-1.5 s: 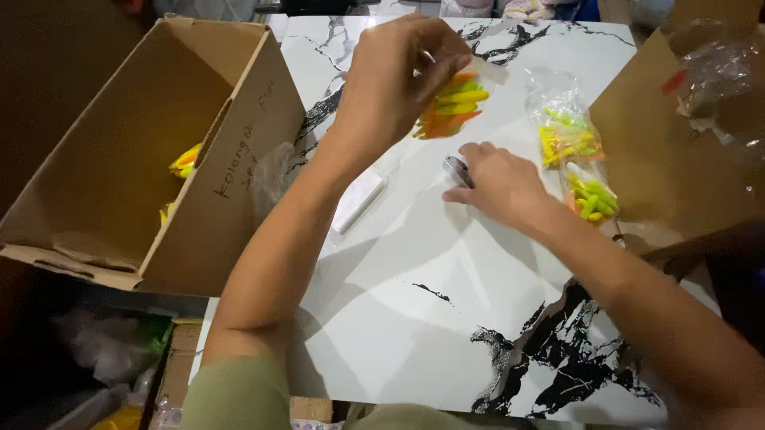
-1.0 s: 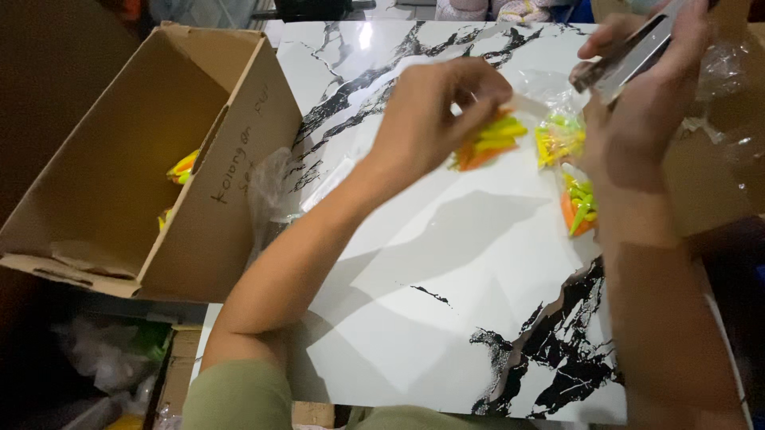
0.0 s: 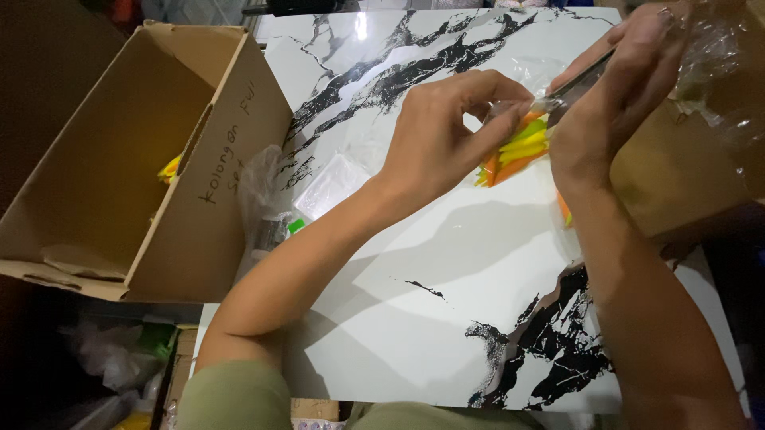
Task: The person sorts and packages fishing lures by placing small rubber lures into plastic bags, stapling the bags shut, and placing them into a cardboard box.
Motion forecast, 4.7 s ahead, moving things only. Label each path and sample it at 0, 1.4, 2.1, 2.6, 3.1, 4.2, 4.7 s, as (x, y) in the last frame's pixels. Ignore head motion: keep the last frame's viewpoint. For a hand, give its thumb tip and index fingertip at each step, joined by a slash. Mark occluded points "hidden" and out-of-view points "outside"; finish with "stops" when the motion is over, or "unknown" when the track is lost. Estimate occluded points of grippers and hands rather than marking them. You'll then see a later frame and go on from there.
clear bag of yellow and orange lures: (516, 148) (513, 158) (478, 119) (302, 202) (129, 96) hidden hidden
metal stapler: (586, 79) (575, 87) (517, 155) (481, 184) stops
clear bag of green, yellow, orange and white lures: (564, 210) (564, 210) (564, 210) (564, 210) (564, 210) (564, 210) (493, 145)
left hand: (524, 107)/(527, 110) (527, 113)/(523, 124) (481, 68)/(483, 48) (190, 243)/(198, 232) (111, 271)/(101, 262) (427, 241)/(442, 240) (543, 120)/(545, 86)
right hand: (654, 30)/(621, 55) (644, 35)/(603, 60) (543, 96)/(531, 108) (375, 186)/(347, 158) (149, 101)/(123, 64) (592, 52)/(605, 17) (519, 76)/(546, 65)

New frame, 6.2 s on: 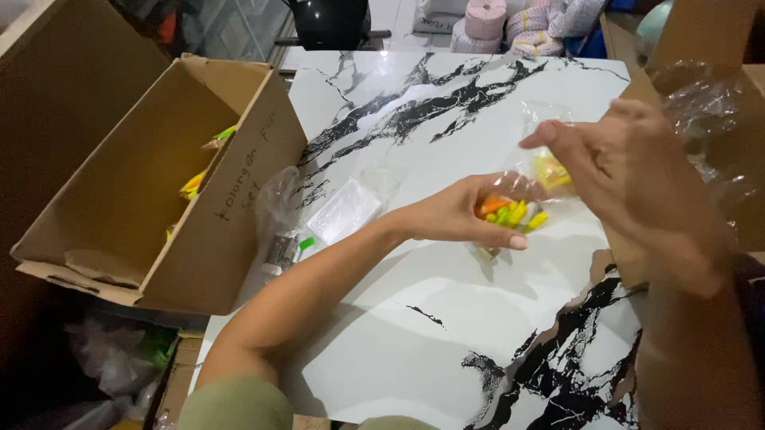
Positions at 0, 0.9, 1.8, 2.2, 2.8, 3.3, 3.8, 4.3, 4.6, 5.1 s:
clear bag of green, yellow, orange and white lures: (512, 209) (499, 214) (471, 184) (456, 170) (456, 186) (440, 179) (451, 170) (460, 188) (458, 180) (456, 174)
left hand: (522, 243)/(546, 208) (525, 185)/(554, 187) (481, 118)/(502, 111) (471, 107)/(482, 92) (479, 119)/(494, 99) (438, 126)/(471, 152) (488, 127)/(500, 85) (482, 129)/(498, 108) (459, 121)/(479, 116) (462, 142)/(493, 110)
right hand: (543, 131)/(524, 145) (526, 154)/(502, 135) (537, 117)/(528, 118) (531, 115)/(539, 118) (523, 123)/(519, 104) (557, 109)/(534, 74) (519, 123)/(515, 122) (516, 126)/(522, 112) (547, 127)/(530, 121) (508, 127)/(506, 128)

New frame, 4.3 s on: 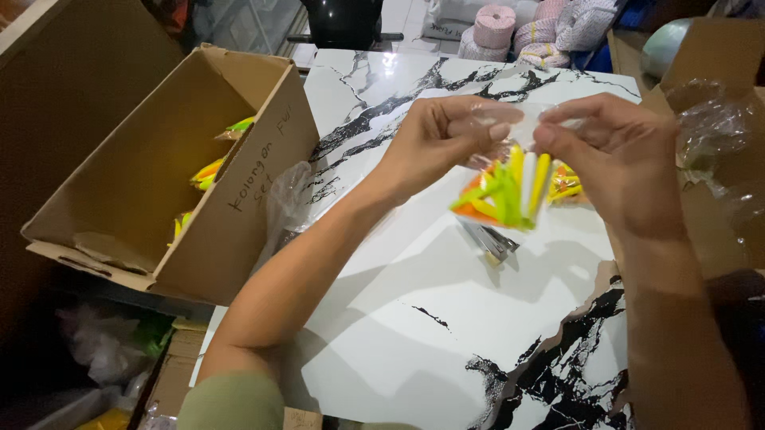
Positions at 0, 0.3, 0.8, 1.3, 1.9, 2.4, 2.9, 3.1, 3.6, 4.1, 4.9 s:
metal stapler: (489, 241) (489, 241) (489, 241) (489, 241) (489, 241) (489, 241) (489, 241) (489, 241) (472, 225) (658, 161) (656, 190)
clear bag of green, yellow, orange and white lures: (504, 185) (506, 176) (500, 171) (503, 177) (492, 169) (501, 169) (511, 167) (507, 167) (474, 146) (513, 168) (531, 211)
left hand: (506, 133)/(521, 114) (482, 124)/(502, 121) (487, 145)/(519, 115) (509, 124)/(521, 114) (501, 126)/(513, 113) (469, 122)/(505, 134) (501, 146)/(523, 112) (508, 133)/(516, 130) (473, 113)/(481, 110) (515, 142)/(510, 147) (522, 198)/(530, 195)
right hand: (536, 133)/(543, 120) (567, 136)/(550, 128) (529, 133)/(526, 134) (538, 128)/(540, 129) (536, 139)/(534, 110) (599, 127)/(551, 119) (537, 127)/(536, 137) (534, 128)/(535, 126) (455, 234)/(476, 211) (669, 94)/(626, 115) (636, 162)/(608, 163)

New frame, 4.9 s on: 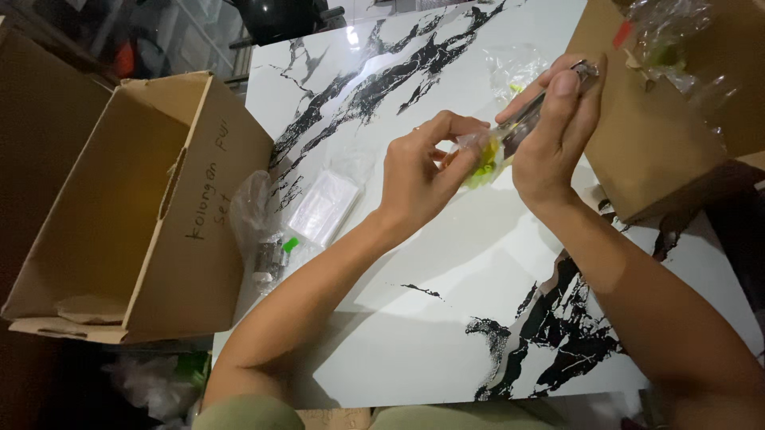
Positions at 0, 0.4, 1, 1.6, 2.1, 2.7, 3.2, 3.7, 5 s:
metal stapler: (540, 110) (547, 111) (553, 108) (554, 112) (541, 120) (528, 101) (538, 122) (547, 141) (547, 141)
clear bag of green, yellow, orange and white lures: (482, 160) (489, 164) (496, 174) (491, 164) (498, 176) (462, 152) (430, 158) (317, 197) hidden
left hand: (470, 148)/(477, 143) (477, 150)/(480, 147) (486, 159)/(490, 157) (487, 144)/(482, 147) (494, 156)/(495, 153) (444, 120)/(451, 118) (419, 119)/(421, 104) (231, 225)/(226, 205) (204, 293)/(171, 288)
right hand: (570, 76)/(547, 86) (579, 75)/(556, 95) (572, 72)/(550, 99) (601, 75)/(572, 89) (584, 77)/(556, 99) (553, 55)/(541, 77) (511, 146)/(506, 131) (378, 155)/(382, 150) (601, 15)/(592, 2)

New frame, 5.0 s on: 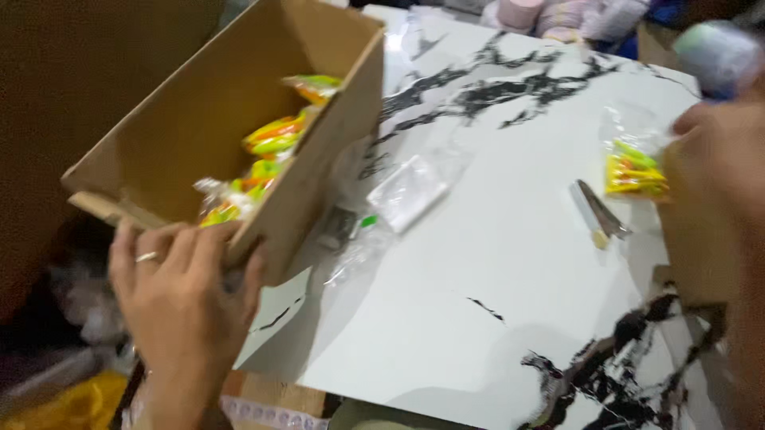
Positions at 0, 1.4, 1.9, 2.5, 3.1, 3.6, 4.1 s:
clear bag of yellow, green and orange lures: (633, 167) (573, 229) (615, 236) (564, 240) (582, 235) (575, 223) (571, 214)
left hand: (266, 249)/(239, 231) (661, 192)/(668, 189) (678, 209)/(699, 194) (667, 213)/(655, 209) (671, 205)/(683, 224) (676, 176)/(689, 204) (669, 142)/(674, 147)
right hand: (685, 151)/(681, 137) (693, 161)/(678, 165) (734, 133)/(713, 162) (723, 131)/(720, 149) (703, 145)/outside (753, 131)/(740, 128) (691, 164)/(670, 161)

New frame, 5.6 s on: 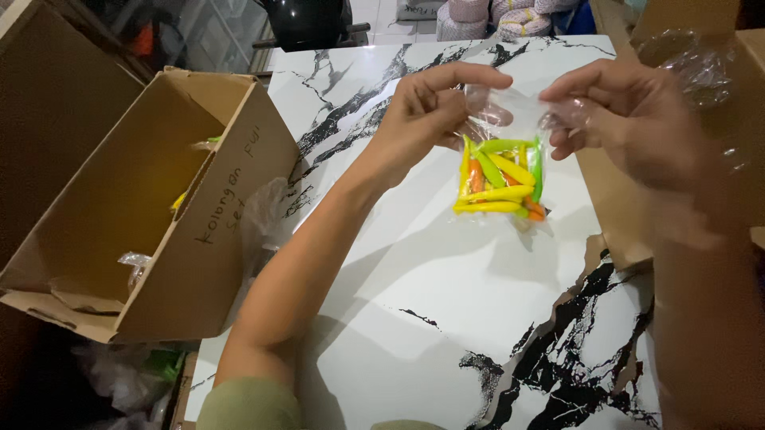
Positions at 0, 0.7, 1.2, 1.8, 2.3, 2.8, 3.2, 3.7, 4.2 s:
clear bag of yellow, green and orange lures: (501, 174) (500, 162) (507, 154) (491, 156) (490, 154) (494, 147) (491, 146) (491, 150) (485, 146)
left hand: (478, 97)/(506, 87) (458, 67)/(488, 76) (492, 92)/(516, 81) (465, 95)/(490, 102) (464, 91)/(489, 114) (488, 97)/(508, 90) (484, 94)/(502, 91) (486, 107)/(501, 92) (463, 99)/(491, 110)
right hand: (561, 111)/(544, 98) (526, 110)/(517, 117) (530, 104)/(524, 104) (550, 109)/(532, 103) (524, 109)/(521, 113) (531, 103)/(530, 102) (526, 101)/(528, 104) (520, 109)/(521, 103) (562, 111)/(538, 96)

